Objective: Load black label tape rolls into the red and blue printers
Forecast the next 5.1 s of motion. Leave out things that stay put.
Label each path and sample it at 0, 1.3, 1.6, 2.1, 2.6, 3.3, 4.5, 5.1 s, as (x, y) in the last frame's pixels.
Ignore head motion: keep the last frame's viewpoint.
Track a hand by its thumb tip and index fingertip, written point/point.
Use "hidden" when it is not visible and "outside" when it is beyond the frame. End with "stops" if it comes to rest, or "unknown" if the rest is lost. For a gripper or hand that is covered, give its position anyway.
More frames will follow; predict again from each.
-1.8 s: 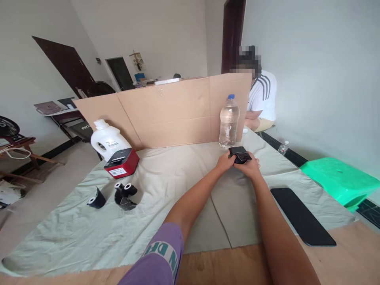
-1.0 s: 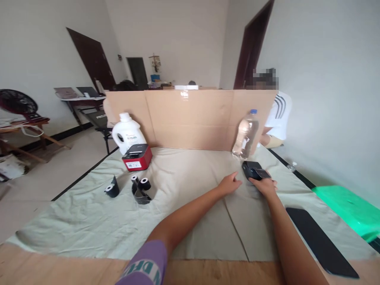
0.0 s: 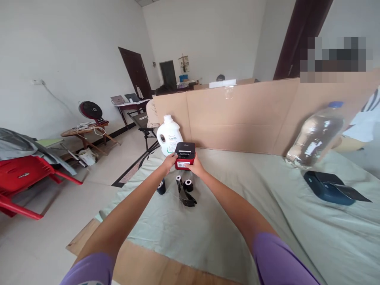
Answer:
red and black label printer: (185, 156) (237, 193) (237, 193) (236, 193) (237, 195) (238, 196) hidden (232, 192)
thin black label tape roll: hidden hidden hidden hidden hidden hidden (180, 161) (180, 170)
left hand: (181, 153)/(182, 153) (226, 201)/(221, 185) (226, 202)/(221, 184) (223, 202)/(218, 185) (225, 203)/(224, 186) (225, 202)/(226, 192) unknown
right hand: (184, 164)/(190, 150) (240, 211)/(255, 190) (240, 209)/(255, 190) (239, 209)/(254, 190) (239, 211)/(253, 191) (238, 186)/(233, 185) (181, 165)/(184, 160) (175, 179)/(181, 178)

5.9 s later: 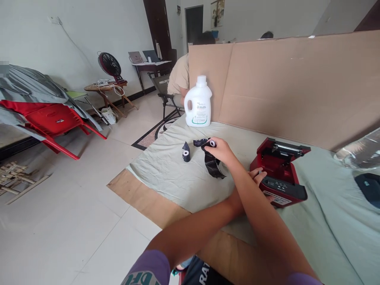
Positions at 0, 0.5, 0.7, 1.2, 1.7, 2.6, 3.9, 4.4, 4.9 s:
red and black label printer: (279, 178) (280, 185) (289, 187) (309, 188) (309, 188) (309, 188) (290, 183) (288, 180) (285, 181)
black label tape roll: (211, 146) (258, 153) (289, 162) (302, 158) (291, 162) (278, 183) hidden hidden hidden
left hand: (274, 203)/(266, 171) (272, 196)/(268, 177) (270, 193)/(268, 173) (276, 174)/(271, 160) (297, 168)/(284, 158) (291, 200)/(283, 198) (265, 182)/(267, 174) (259, 179)/(262, 173) (228, 145)/(227, 143)
right hand: (206, 148)/(208, 147) (255, 154)/(254, 155) (287, 163)/(284, 165) (304, 163)/(295, 157) (296, 166)/(289, 166) (279, 172)/(274, 172) (299, 181)/(294, 166) stops

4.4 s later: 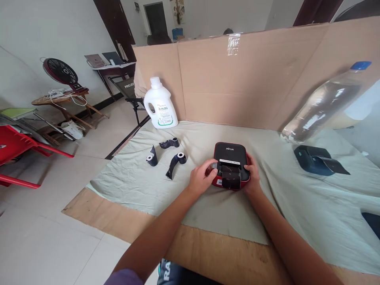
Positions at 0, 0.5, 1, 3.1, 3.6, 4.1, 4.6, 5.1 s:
dark blue label printer: (314, 160) (314, 160) (314, 160) (314, 160) (314, 160) (312, 161) (254, 158) (225, 161)
red and black label printer: (230, 165) (230, 166) (229, 166) hidden (168, 132) stops
thin black label tape roll: (173, 142) (173, 142) (170, 149) (164, 161) stops
left hand: (213, 169)/(217, 163) (184, 143)/(185, 141) (174, 147)/(174, 140) unknown

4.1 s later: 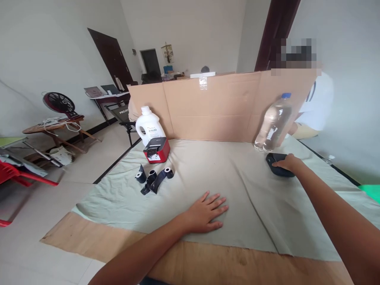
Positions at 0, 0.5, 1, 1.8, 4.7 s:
dark blue label printer: (279, 165) (231, 166) (207, 171) (210, 173) (207, 174)
left hand: (223, 226)/(229, 207) (222, 232)/(228, 211) (217, 236)/(226, 216) (198, 170)/(202, 171) unknown
right hand: (273, 162)/(289, 156) (223, 165)/(237, 154) (200, 170)/(214, 157) (219, 161)/(214, 162) (217, 163)/(212, 163)

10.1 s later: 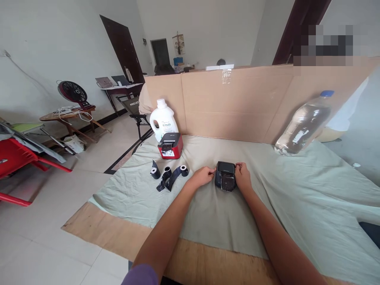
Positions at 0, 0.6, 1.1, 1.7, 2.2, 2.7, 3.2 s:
black label tape roll: hidden hidden (227, 165) (227, 160) (227, 172) (225, 169) (212, 158)
left hand: (212, 176)/(216, 178) (219, 170)/(219, 168) (220, 171)/(220, 167) (217, 174)/(224, 171) (216, 174)/(222, 177) (212, 179)/(219, 178) (207, 182)/(211, 173)
right hand: (237, 165)/(235, 164) (237, 167)/(234, 166) (233, 149)/(230, 153) (237, 154)/(237, 160) (230, 157)/(229, 158) (230, 171)/(229, 171) (212, 154)/(215, 153)

